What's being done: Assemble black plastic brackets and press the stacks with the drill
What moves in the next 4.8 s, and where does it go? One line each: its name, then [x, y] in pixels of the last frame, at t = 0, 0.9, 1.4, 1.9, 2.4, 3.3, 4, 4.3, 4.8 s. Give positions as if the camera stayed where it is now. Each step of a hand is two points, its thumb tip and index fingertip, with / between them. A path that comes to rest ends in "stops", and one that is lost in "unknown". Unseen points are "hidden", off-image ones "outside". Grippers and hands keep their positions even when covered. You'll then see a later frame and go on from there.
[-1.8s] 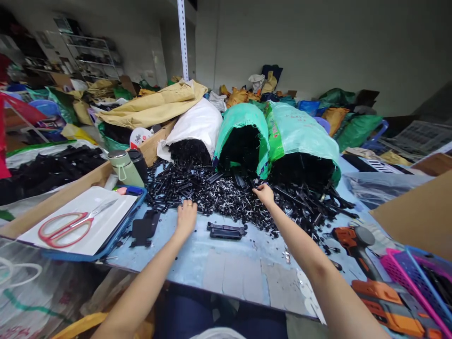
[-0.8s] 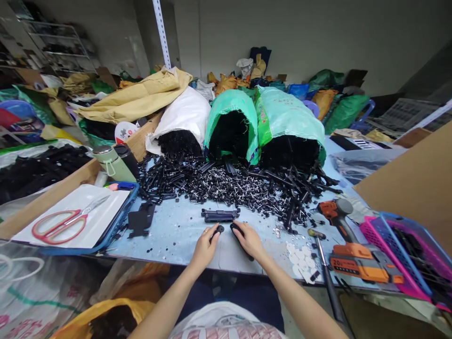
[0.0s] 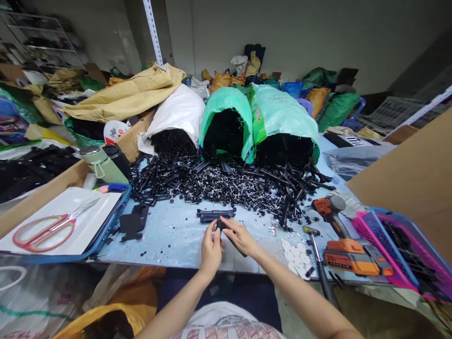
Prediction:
black plastic bracket body: [232, 237] [223, 243] [217, 244] [216, 245] [226, 240] stops
short black plastic arm: [217, 228] hidden hidden hidden [219, 254] [219, 254] [219, 253] [218, 255] hidden
long black plastic arm: hidden [246, 188] [246, 251] [244, 246] [251, 248] [252, 246] [252, 246] [252, 246] [257, 246]
left hand: [218, 230]/[216, 221] [227, 247]/[230, 242] [240, 260]/[234, 238] [239, 257]/[233, 241] [201, 197]/[201, 197] [207, 233]/[208, 236] [212, 238]/[215, 233] [212, 239]/[215, 232] [244, 256]/[241, 236]
right hand: [227, 228]/[222, 215] [251, 197]/[252, 192] [245, 254]/[249, 250] [245, 250]/[249, 245] [252, 250]/[254, 245] [251, 215]/[248, 211] [249, 231]/[246, 231] [246, 237]/[244, 240] [249, 251]/[243, 235]

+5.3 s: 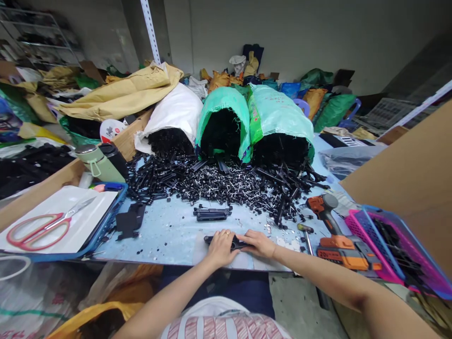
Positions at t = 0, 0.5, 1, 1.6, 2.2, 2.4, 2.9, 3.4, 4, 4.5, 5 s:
black plastic bracket body: [222, 240] [221, 240] [222, 239] [222, 238] [230, 274] [236, 280] [208, 230] [208, 216] stops
black plastic bracket body: hidden hidden hidden hidden hidden hidden hidden hidden [237, 178] [250, 185] [245, 199]
short black plastic arm: hidden hidden hidden hidden hidden hidden hidden hidden [174, 180] [202, 226] [205, 233]
long black plastic arm: [249, 244] [248, 246] [254, 243] [254, 237] [256, 273] [254, 277] hidden hidden hidden hidden hidden
left hand: [239, 251]/[235, 236] [238, 254]/[235, 237] [215, 250]/[212, 257] [216, 248]/[214, 250] [228, 255]/[230, 269] [220, 267]/[237, 265] [215, 237]/[219, 225] [184, 192]/[182, 187] [174, 184]/[173, 182] [201, 227]/[201, 228] [205, 234]/[205, 229]
right hand: [243, 251]/[235, 238] [244, 252]/[236, 239] [210, 245]/[202, 236] [216, 248]/[210, 235] [254, 258]/[253, 268] [243, 247]/[226, 241] [231, 185]/[231, 184] [218, 166]/[220, 161] [239, 173]/[237, 173] [243, 182]/[248, 181] [241, 203]/[241, 197]

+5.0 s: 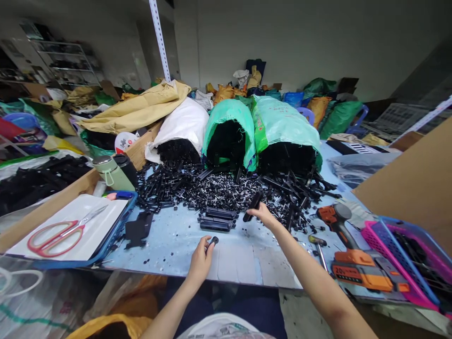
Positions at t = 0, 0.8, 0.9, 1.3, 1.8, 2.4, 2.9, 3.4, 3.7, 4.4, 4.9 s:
black plastic bracket body: [252, 208] [241, 248] [241, 247] [236, 253] [231, 257] [219, 248] [218, 249] [215, 252] [215, 252] [224, 250] [224, 250]
short black plastic arm: [212, 243] [225, 247] [224, 248] hidden hidden hidden hidden hidden hidden [218, 264] [218, 264]
left hand: [212, 244]/[212, 239] [228, 248]/[229, 236] [228, 247]/[229, 235] [225, 240]/[227, 229] [226, 254]/[237, 251] [232, 250]/[235, 243] [230, 251]/[235, 243] [238, 272]/[233, 246] [237, 265]/[231, 250] [179, 208]/[180, 205] [206, 242]/[207, 246]
right hand: [248, 211]/[248, 205] [237, 246]/[231, 231] [236, 248]/[231, 231] [231, 248]/[229, 229] [290, 217]/[303, 208] [273, 211]/[290, 204] [252, 265]/[254, 260] [245, 266]/[250, 260] [245, 263]/[249, 257] [249, 234]/[248, 230] [249, 213]/[247, 212]

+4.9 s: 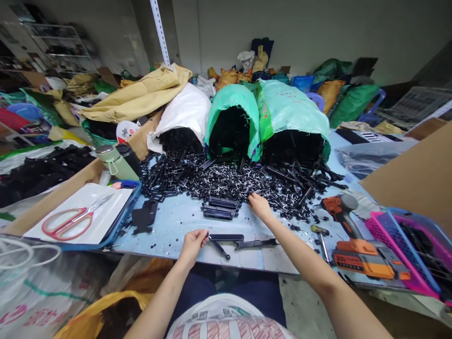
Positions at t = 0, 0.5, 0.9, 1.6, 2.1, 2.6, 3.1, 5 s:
black plastic bracket body: [226, 237] [228, 237] [227, 237] [227, 239] [225, 232] [226, 232] [227, 233] [217, 223]
short black plastic arm: [220, 250] [221, 248] [220, 249] hidden hidden hidden [216, 238] hidden
left hand: [209, 229]/[210, 233] [213, 232]/[214, 229] [214, 232]/[216, 232] [245, 249]/[241, 234] [242, 244]/[239, 230] [220, 242]/[218, 248] [219, 241]/[215, 247] [181, 174]/[178, 176]
right hand: [251, 202]/[249, 202] [248, 225]/[247, 225] [245, 233]/[244, 238] [246, 248]/[243, 233] [246, 243]/[240, 231] [215, 237]/[208, 228] [220, 235]/[209, 225] [243, 164]/[237, 170]

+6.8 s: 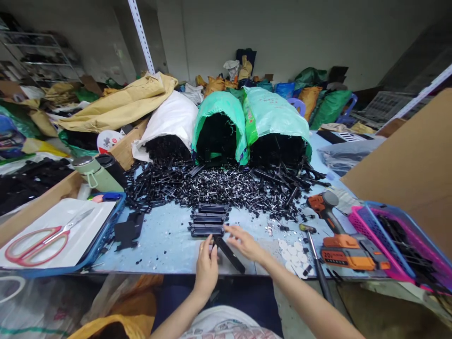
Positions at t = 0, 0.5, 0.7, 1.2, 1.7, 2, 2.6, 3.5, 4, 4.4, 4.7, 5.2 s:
black plastic bracket body: [229, 253] [219, 247] [216, 247] [216, 248] [216, 249] [229, 243] [230, 243] [230, 244] [231, 246] [229, 247] [230, 276] [217, 262]
short black plastic arm: [211, 247] hidden hidden hidden hidden [218, 256] [218, 256] [218, 257] [222, 264] hidden hidden hidden
long black plastic arm: hidden hidden hidden [242, 256] [245, 253] [254, 255] [257, 256] [257, 256] [254, 255] [253, 255] [258, 279] hidden
left hand: [213, 250]/[214, 232] [215, 247]/[226, 238] [222, 249]/[228, 238] [237, 263]/[234, 243] [241, 258]/[237, 240] [239, 203]/[242, 205] [211, 234]/[211, 231] [212, 244]/[219, 237] [229, 254]/[234, 242] [238, 265]/[240, 243] [232, 261]/[228, 265] [221, 278]/[221, 248]
right hand: [232, 234]/[226, 221] [267, 178]/[265, 172] [263, 184]/[263, 181] [244, 263]/[248, 258] [246, 256]/[250, 251] [254, 259]/[257, 253] [258, 215]/[257, 211] [250, 245]/[246, 246] [250, 257]/[243, 247] [251, 261]/[250, 246] [255, 265]/[260, 267] [217, 228]/[215, 217]

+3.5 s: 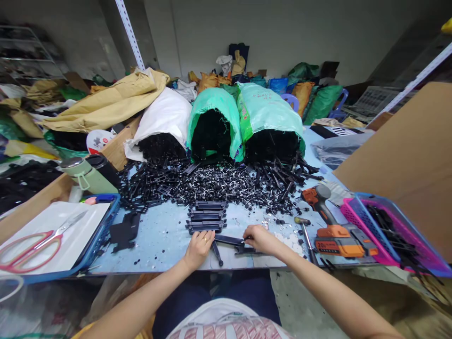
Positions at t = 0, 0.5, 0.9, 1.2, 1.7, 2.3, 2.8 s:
black plastic bracket body: [228, 240] [229, 242] [227, 243] [229, 271] [215, 258] [205, 242] [203, 238]
long black plastic arm: [252, 250] [251, 249] [251, 249] [256, 272] hidden hidden hidden
left hand: [210, 241]/[217, 234] [227, 250]/[232, 238] [236, 260]/[238, 238] [230, 256]/[227, 260] [220, 273]/[219, 244] [217, 249]/[213, 225] [212, 240]/[211, 221]
right hand: [248, 240]/[244, 241] [248, 252]/[241, 242] [249, 255]/[248, 241] [252, 259]/[257, 260] [214, 226]/[212, 215] [206, 220]/[203, 210] [204, 214]/[201, 206]

